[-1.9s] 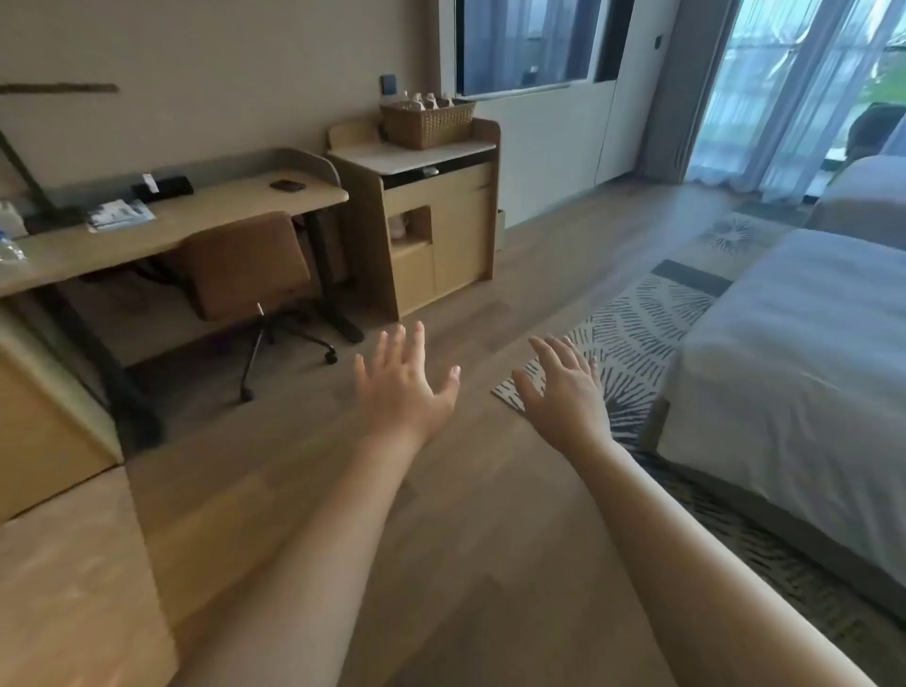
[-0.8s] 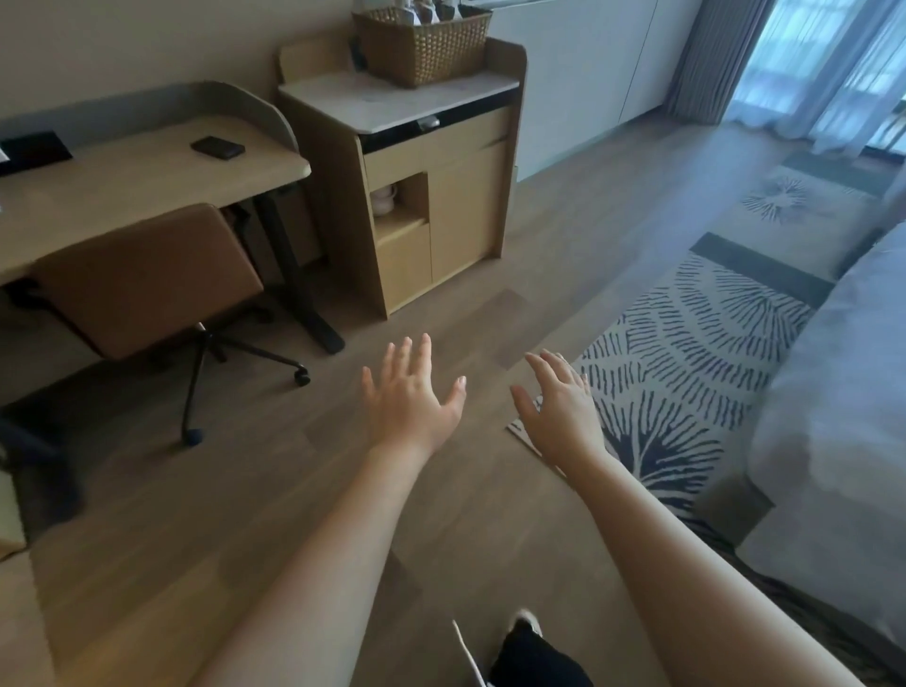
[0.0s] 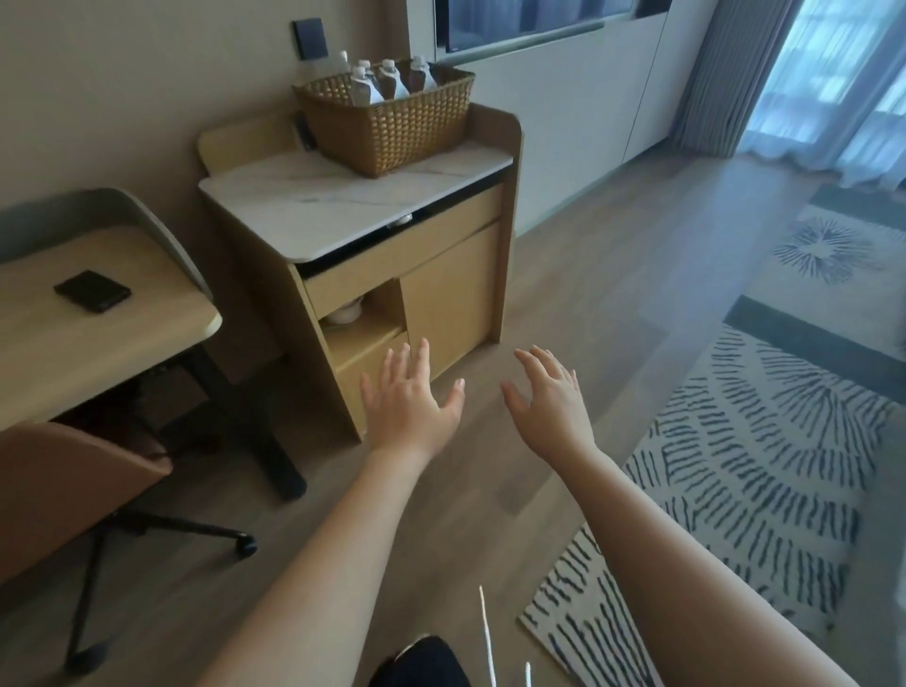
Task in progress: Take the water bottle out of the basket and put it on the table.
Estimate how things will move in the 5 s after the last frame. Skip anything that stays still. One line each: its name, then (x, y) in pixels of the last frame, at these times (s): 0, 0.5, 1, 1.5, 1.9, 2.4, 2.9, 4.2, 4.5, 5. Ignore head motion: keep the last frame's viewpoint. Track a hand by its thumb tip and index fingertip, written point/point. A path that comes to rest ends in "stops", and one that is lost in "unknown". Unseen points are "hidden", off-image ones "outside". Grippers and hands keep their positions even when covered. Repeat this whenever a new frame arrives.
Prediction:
clear water bottle with blue band: (364, 94) (364, 94) (364, 94) (364, 94) (364, 94) (371, 102) (364, 68) (296, 155) stops
clear water bottle with blue band: (391, 84) (391, 84) (391, 84) (391, 84) (391, 84) (393, 98) (394, 73) (311, 139) (311, 141) (310, 133)
white paper bottle neck tag: hidden (378, 101) (378, 101) (378, 101) (378, 101) (378, 105) (371, 71) (309, 157) stops
white paper bottle neck tag: hidden (402, 94) (402, 94) (402, 94) (402, 94) (400, 111) (401, 89) (323, 149) (324, 151) (321, 144)
left hand: (459, 378)/(421, 336) (423, 221)/(397, 202) (397, 124)/(374, 105) (384, 67)/(356, 51) (382, 66)/(345, 56) (377, 91)/(349, 90) (366, 59)/(345, 51) (301, 141)/(272, 141) (305, 140)/(275, 140) (299, 111)/(254, 103)
right hand: (505, 379)/(518, 348) (454, 225)/(463, 211) (427, 135)/(434, 123) (413, 72)/(413, 58) (397, 68)/(397, 51) (383, 89)/(386, 70) (385, 71)/(388, 51) (300, 138)/(291, 118) (300, 142)/(291, 121) (300, 111)/(291, 94)

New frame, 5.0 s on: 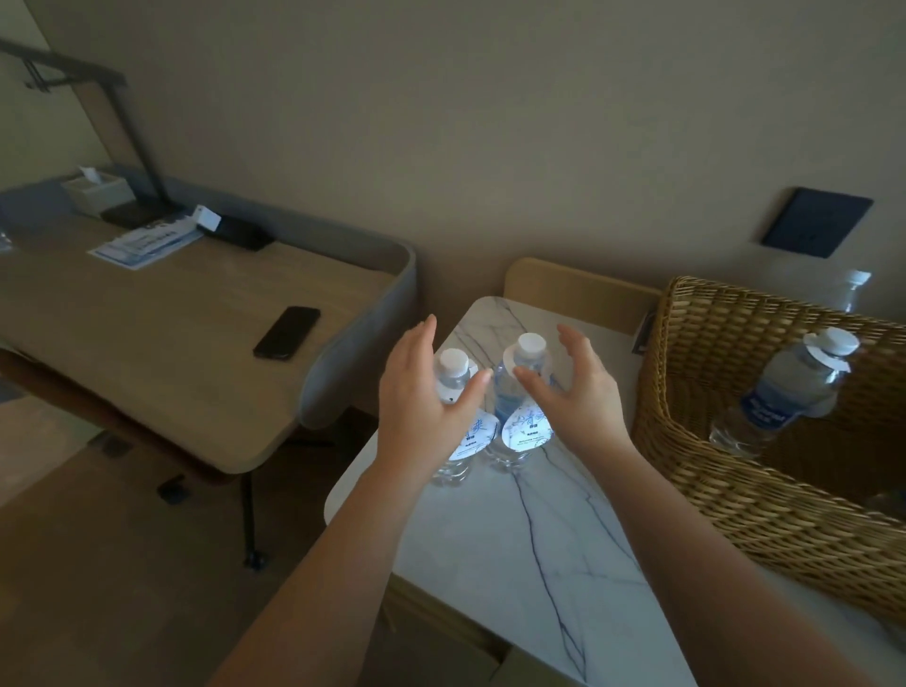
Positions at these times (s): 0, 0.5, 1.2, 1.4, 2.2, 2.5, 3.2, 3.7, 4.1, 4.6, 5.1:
clear water bottle with blue band: (783, 394) (783, 394) (783, 394) (786, 396) (834, 368) outside (620, 527) (580, 538) (587, 528) (572, 522) (573, 515)
clear water bottle with blue band: (888, 503) (888, 503) (888, 503) outside outside outside (775, 500) (674, 544) (664, 537) (671, 541) (723, 601)
white paper bottle neck tag: (825, 382) (825, 382) (825, 382) (836, 386) (896, 362) outside (682, 503) (617, 523) (624, 528) (610, 522) (613, 524)
white paper bottle neck tag: outside outside outside outside outside outside outside (737, 607) (731, 602) (739, 606) (807, 685)
left hand: (487, 374)/(434, 317) (719, 381)/(686, 313) (878, 393)/(810, 304) (852, 389)/(774, 322) outside/(851, 302) outside (716, 535)/(632, 433) (634, 559)/(590, 473) (635, 554)/(609, 466) (594, 529)/(534, 451) (773, 648)/(734, 568)
right hand: (516, 366)/(559, 322) (736, 389)/(776, 356) outside outside outside outside (844, 518)/(861, 447) (685, 562)/(709, 497) (686, 565)/(696, 489) (690, 568)/(696, 496) (753, 637)/(749, 552)

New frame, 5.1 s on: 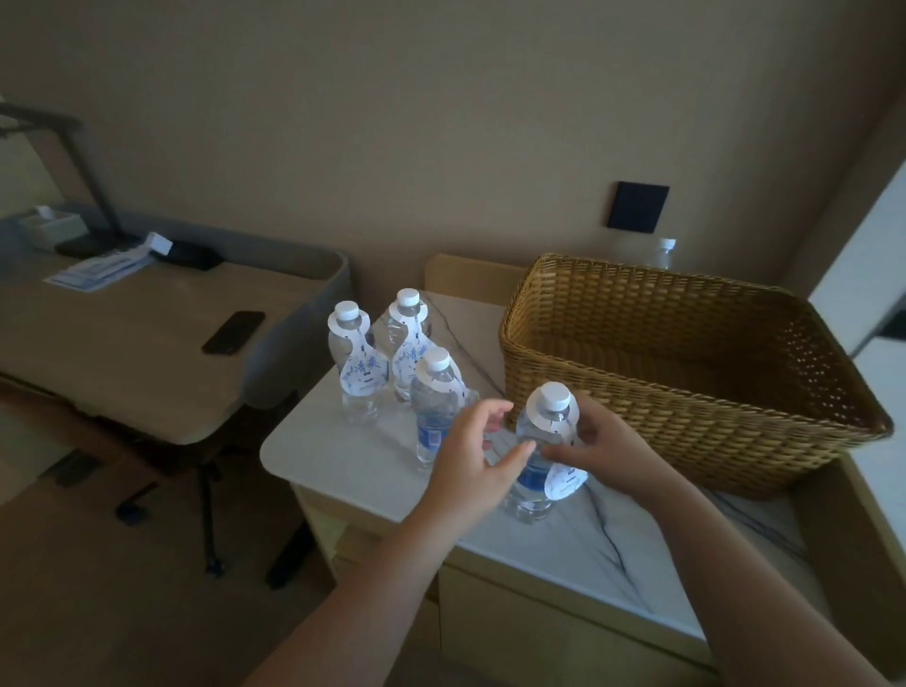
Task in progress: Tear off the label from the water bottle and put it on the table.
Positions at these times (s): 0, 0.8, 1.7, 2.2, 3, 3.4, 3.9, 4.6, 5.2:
clear water bottle with blue band: (437, 407) (437, 407) (437, 407) (437, 407) (437, 407) (437, 407) (436, 411) (513, 437) (523, 454)
clear water bottle with blue band: (539, 452) (545, 455) (564, 441) (572, 440) (600, 446) stops
white paper bottle neck tag: (464, 399) (464, 399) (464, 399) (464, 399) (464, 399) (464, 399) (461, 400) (559, 474) (568, 425)
white paper bottle neck tag: (565, 473) (578, 459) (692, 545) (753, 547) (790, 581) stops
left hand: (531, 442)/(514, 403) (567, 447)/(542, 402) (587, 438)/(554, 400) (599, 439)/(562, 403) (626, 451)/(578, 401) (463, 430)/(451, 419) (455, 402)/(429, 361) (534, 436)/(528, 396) (549, 445)/(542, 402)
right hand: (536, 452)/(539, 404) (600, 445)/(604, 446) (707, 531)/(719, 518) (706, 575)/(723, 545) (679, 538)/(679, 498) (522, 458)/(521, 427) (456, 394)/(486, 370) (564, 455)/(563, 446) (575, 404)/(576, 392)

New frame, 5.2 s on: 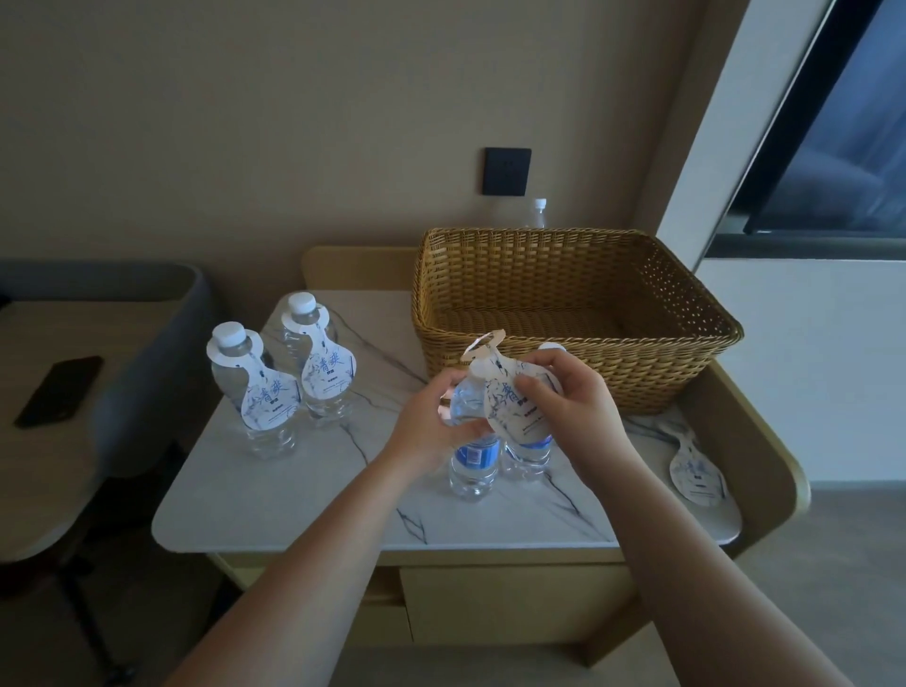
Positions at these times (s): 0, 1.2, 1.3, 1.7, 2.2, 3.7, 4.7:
clear water bottle with blue band: (474, 439) (482, 424) (483, 424) (482, 424) (484, 424) (534, 403) (534, 403)
clear water bottle with blue band: (531, 432) (531, 432) (531, 432) (531, 432) (540, 409) (589, 400) (589, 400)
white paper bottle neck tag: (268, 395) (268, 395) (268, 395) (268, 395) (268, 395) (268, 395) (264, 414)
white paper bottle neck tag: (515, 399) (675, 463) (686, 463) (693, 471) stops
left hand: (499, 424)/(481, 383) (507, 421)/(478, 383) (508, 420)/(479, 382) (508, 418)/(478, 380) (510, 416)/(473, 377) (359, 406)/(325, 372) (251, 397)/(234, 354)
right hand: (518, 377)/(517, 366) (671, 482)/(674, 476) (659, 495)/(664, 488) (662, 505)/(672, 476) (538, 425)/(573, 359) (418, 433)/(424, 396) (266, 399)/(279, 389)

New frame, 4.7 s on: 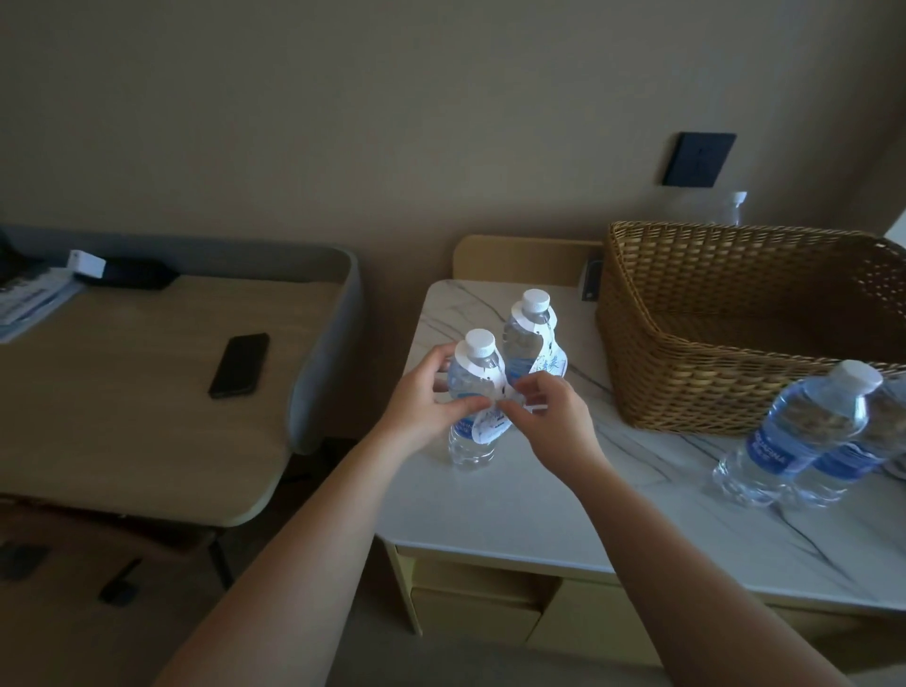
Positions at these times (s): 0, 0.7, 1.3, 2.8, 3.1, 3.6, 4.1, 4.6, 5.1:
clear water bottle with blue band: (476, 401) (618, 428) (718, 438) (736, 435) stops
clear water bottle with blue band: (529, 344) (529, 344) (529, 344) (529, 344) (529, 344) (529, 344) (523, 357) (532, 370) (595, 386)
white paper bottle neck tag: (494, 416) (704, 454) (864, 426) outside stops
white paper bottle neck tag: (551, 357) (551, 357) (551, 357) (551, 357) (551, 357) (551, 357) (547, 378) (557, 340) (696, 379)
left hand: (489, 398)/(470, 351) (641, 433)/(615, 379) (747, 448)/(724, 389) (772, 440)/(709, 376) (660, 414)/(647, 393) (532, 337)/(505, 308) (531, 342)/(528, 307) (542, 352)/(537, 312) (615, 371)/(604, 335)
right hand: (500, 401)/(512, 391) (709, 420)/(703, 414) (888, 396)/(881, 387) outside (879, 501)/(881, 474) (558, 372)/(575, 336) (562, 362)/(562, 366) (574, 321)/(571, 322) (728, 361)/(720, 361)

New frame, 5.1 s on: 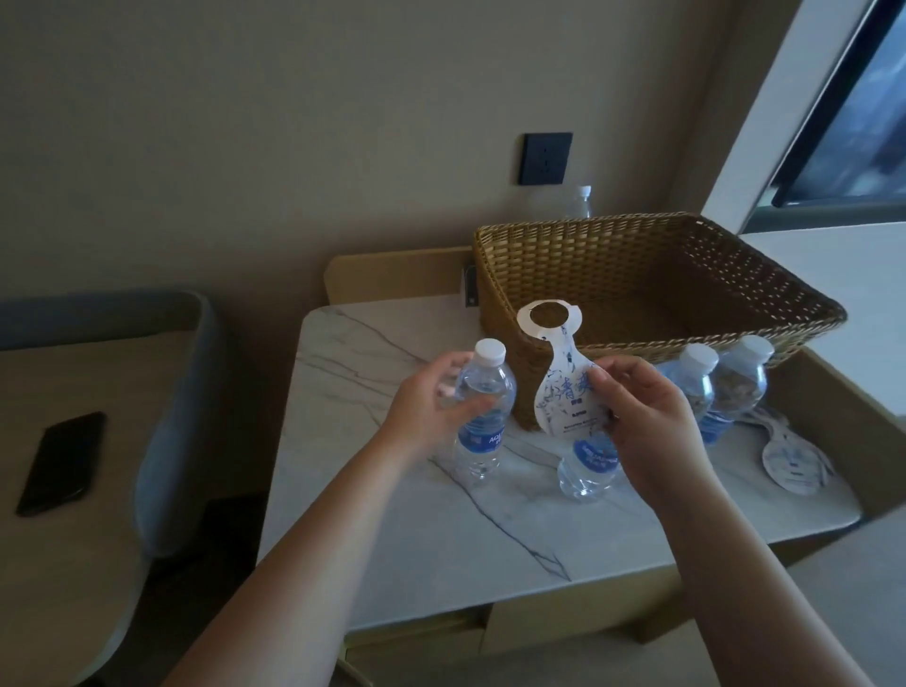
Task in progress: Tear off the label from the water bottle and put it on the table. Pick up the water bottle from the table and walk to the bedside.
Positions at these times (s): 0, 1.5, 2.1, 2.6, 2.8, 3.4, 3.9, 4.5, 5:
clear water bottle with blue band: (595, 453) (595, 453) (595, 453) (595, 434) (564, 442) (567, 461) (588, 478) outside hidden
clear water bottle with blue band: (483, 409) (522, 422) (527, 425) (511, 436) (490, 446) (472, 457) (485, 460) (860, 654) outside
white paper bottle neck tag: (569, 392) (781, 460) (790, 463) stops
left hand: (496, 394)/(480, 357) (539, 411)/(507, 372) (579, 393)/(507, 337) (558, 417)/(523, 389) (536, 430)/(505, 400) (511, 467)/(456, 373) (530, 477)/(487, 415) outside unknown
right hand: (593, 371)/(587, 370) (806, 435)/(805, 431) (632, 411)/(679, 351) (576, 400)/(620, 344) (544, 420)/(578, 359) (533, 445)/(605, 376) (548, 466)/(631, 424) outside unknown

